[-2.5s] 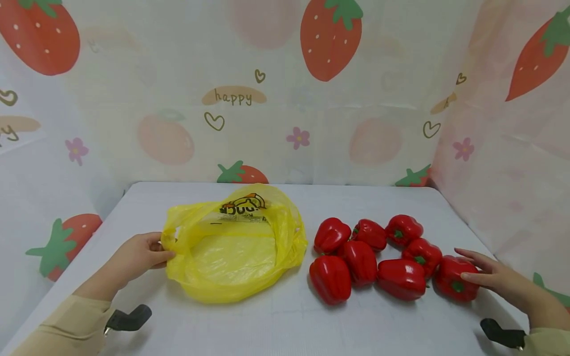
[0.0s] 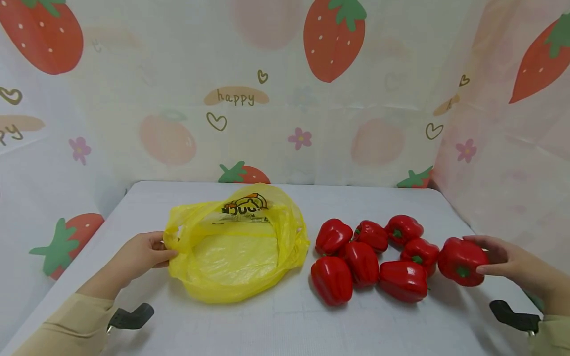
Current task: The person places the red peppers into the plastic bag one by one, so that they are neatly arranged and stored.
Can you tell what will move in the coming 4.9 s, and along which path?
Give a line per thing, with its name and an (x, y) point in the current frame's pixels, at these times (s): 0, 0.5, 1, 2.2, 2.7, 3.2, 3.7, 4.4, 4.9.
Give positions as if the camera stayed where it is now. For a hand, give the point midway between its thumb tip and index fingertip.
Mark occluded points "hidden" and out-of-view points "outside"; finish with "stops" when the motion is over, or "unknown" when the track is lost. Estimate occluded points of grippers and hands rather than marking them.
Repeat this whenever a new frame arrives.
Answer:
red bell pepper: (462, 262) (455, 249) (435, 232) (361, 205) (325, 209) (288, 211) (257, 218) (236, 234) (225, 242)
right hand: (450, 249) (444, 237) (425, 222) (357, 197) (323, 201) (287, 203) (258, 209) (236, 222) (227, 229)

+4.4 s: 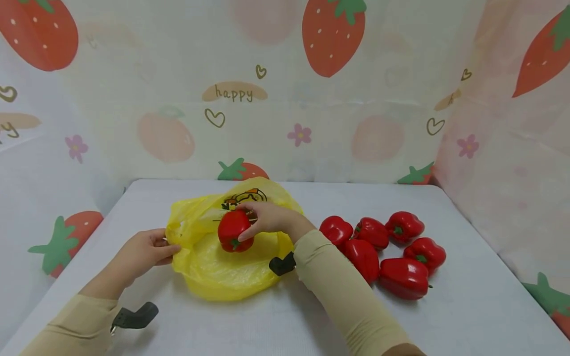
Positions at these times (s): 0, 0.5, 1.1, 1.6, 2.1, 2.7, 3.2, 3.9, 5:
red bell pepper: (236, 231) (225, 239) (221, 245) stops
right hand: (236, 220) (227, 227) (223, 233) (223, 231) (225, 227) (236, 216) (261, 205) (317, 194) (380, 219)

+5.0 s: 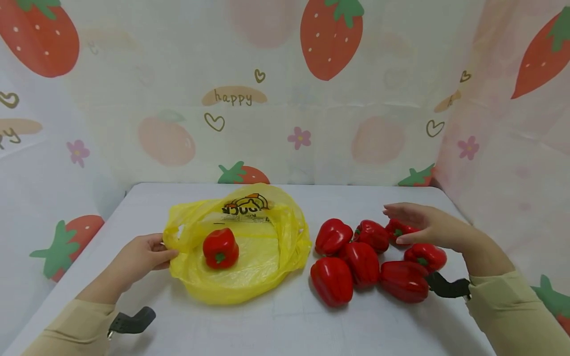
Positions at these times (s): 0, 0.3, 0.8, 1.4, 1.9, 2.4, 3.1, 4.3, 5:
right hand: (379, 222) (387, 234) (395, 250) (402, 261) (402, 266) (402, 270) stops

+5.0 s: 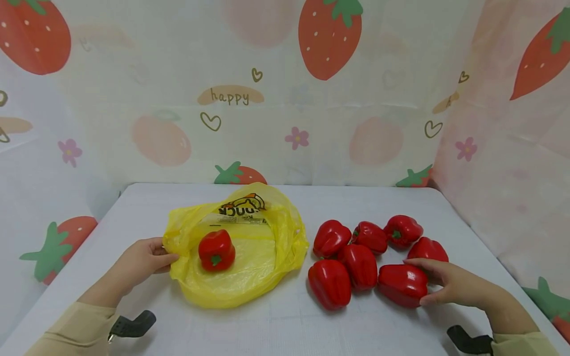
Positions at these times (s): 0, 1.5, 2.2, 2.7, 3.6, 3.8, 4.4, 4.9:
long red bell pepper: (403, 285) (394, 247) (359, 224) (328, 220) (268, 230) (258, 232) (238, 245) (230, 247)
right hand: (400, 273) (391, 239) (359, 217) (329, 214) (273, 222) (263, 225) (245, 236) (238, 238)

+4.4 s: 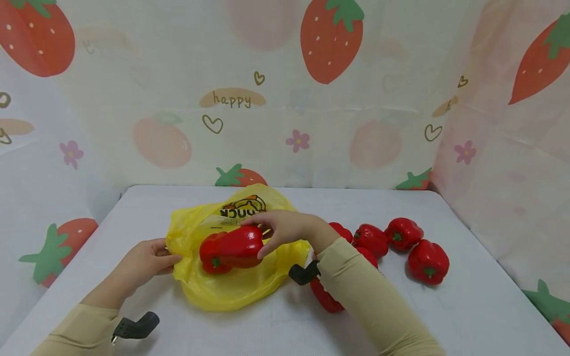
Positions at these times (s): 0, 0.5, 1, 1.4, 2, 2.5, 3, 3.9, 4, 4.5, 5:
long red bell pepper: (240, 247) (232, 249) (228, 247) (224, 247) (218, 248) (215, 246) (212, 259) stops
right hand: (247, 237) (240, 239) (236, 238) (233, 239) (226, 239) (221, 237) (221, 242) (225, 237) (227, 234) (246, 218) (276, 207)

